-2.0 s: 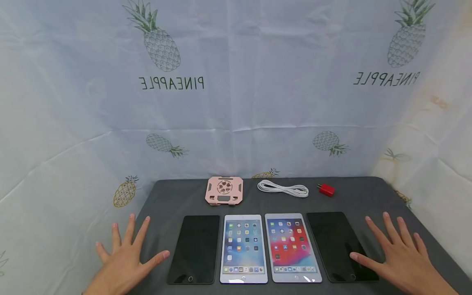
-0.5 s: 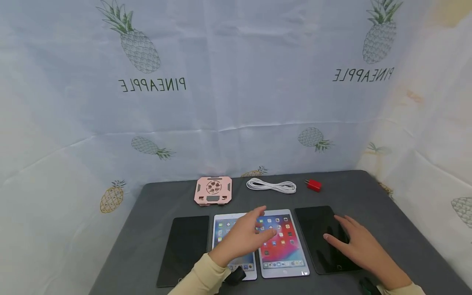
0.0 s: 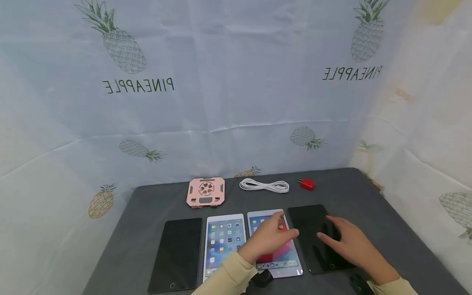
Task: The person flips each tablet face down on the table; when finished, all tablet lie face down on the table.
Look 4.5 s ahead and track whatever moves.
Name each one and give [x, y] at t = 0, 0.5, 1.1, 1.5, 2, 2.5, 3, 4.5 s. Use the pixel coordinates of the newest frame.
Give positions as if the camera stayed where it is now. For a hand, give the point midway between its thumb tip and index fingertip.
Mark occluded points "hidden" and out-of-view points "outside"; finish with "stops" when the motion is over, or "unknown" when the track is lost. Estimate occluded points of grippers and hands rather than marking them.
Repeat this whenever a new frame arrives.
black tablet with gray back: [319, 237] [319, 237] [319, 237] [319, 237] [319, 237] [316, 233] [308, 230] [301, 230]
left hand: [293, 224] [303, 225] [305, 227] [304, 227] [303, 226] [301, 221] [295, 216] [294, 211]
right hand: [325, 228] [325, 230] [325, 230] [324, 229] [323, 228] [323, 227] [315, 229] [301, 226]

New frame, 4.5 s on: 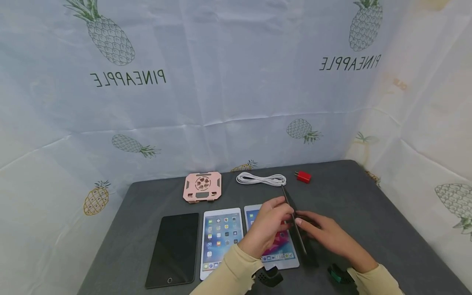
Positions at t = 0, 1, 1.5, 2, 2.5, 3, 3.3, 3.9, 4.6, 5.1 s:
black tablet with gray back: [297, 224] [298, 225] [299, 224] [304, 225] [313, 224] [316, 229] stops
left hand: [290, 205] [295, 204] [298, 205] [301, 211] [305, 220] [307, 223] [308, 224] [308, 225] [269, 219] [253, 223]
right hand: [298, 220] [297, 216] [299, 213] [306, 211] [323, 210] [332, 219] [330, 220] [329, 217] [290, 216] [266, 224]

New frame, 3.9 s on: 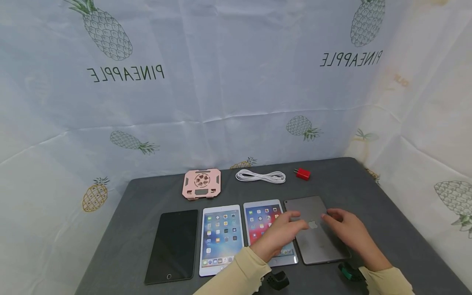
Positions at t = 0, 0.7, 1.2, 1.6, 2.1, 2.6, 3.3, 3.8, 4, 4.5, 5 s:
white tablet with gold back and red wallpaper: [269, 232] [269, 232] [269, 232] [269, 232] [269, 232] [267, 232] [266, 230] [264, 230] [264, 229] [260, 230] [255, 229]
left hand: [308, 222] [269, 216] [252, 221] [254, 222] [253, 222] [252, 221] [246, 214] [243, 213] stops
right hand: [328, 214] [289, 213] [265, 221] [267, 221] [263, 222] [261, 223] [259, 223] [257, 223] [257, 223] [252, 224] [249, 222]

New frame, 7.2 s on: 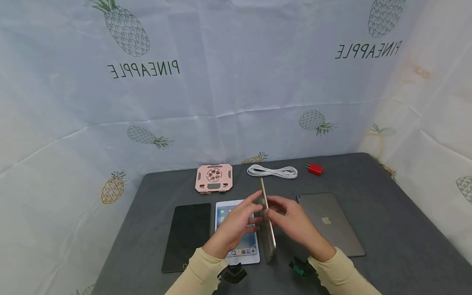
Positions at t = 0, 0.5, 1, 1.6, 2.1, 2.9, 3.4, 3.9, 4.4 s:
white tablet with gold back and red wallpaper: [268, 220] [278, 222] [282, 225] stops
left hand: [262, 200] [262, 210] [264, 212] [265, 212] [266, 213] [235, 209] [221, 217] [220, 216] [217, 213]
right hand: [266, 206] [289, 208] [296, 215] [296, 220] [290, 222] [266, 217] [239, 221] stops

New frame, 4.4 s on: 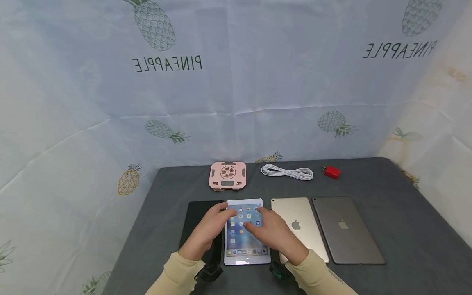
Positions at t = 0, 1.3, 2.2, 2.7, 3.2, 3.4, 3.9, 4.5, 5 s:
white tablet with gold back and blue wallpaper: [246, 231] [249, 230] [247, 228] [243, 227] [243, 225] [245, 224] [247, 224] [250, 223] [257, 222]
left hand: [232, 210] [237, 214] [230, 207] [227, 204] [228, 203] [230, 203] [234, 202] [238, 200] [249, 205]
right hand: [252, 219] [253, 221] [249, 218] [241, 218] [238, 216] [239, 215] [241, 213] [244, 212] [256, 210]

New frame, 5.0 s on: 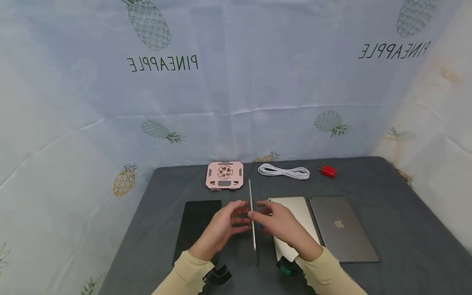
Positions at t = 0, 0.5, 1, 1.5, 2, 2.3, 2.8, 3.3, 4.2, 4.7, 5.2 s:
white tablet with gold back and blue wallpaper: [254, 222] [261, 222] [261, 223] [251, 225] [247, 229] stops
left hand: [245, 205] [252, 213] [242, 212] [233, 214] [226, 217] [229, 216] [232, 216] [203, 212] [180, 221] [179, 219] [178, 214]
right hand: [253, 210] [263, 209] [270, 210] [265, 214] [266, 224] [264, 226] [257, 231] [230, 222] [201, 226] [200, 224] [203, 217]

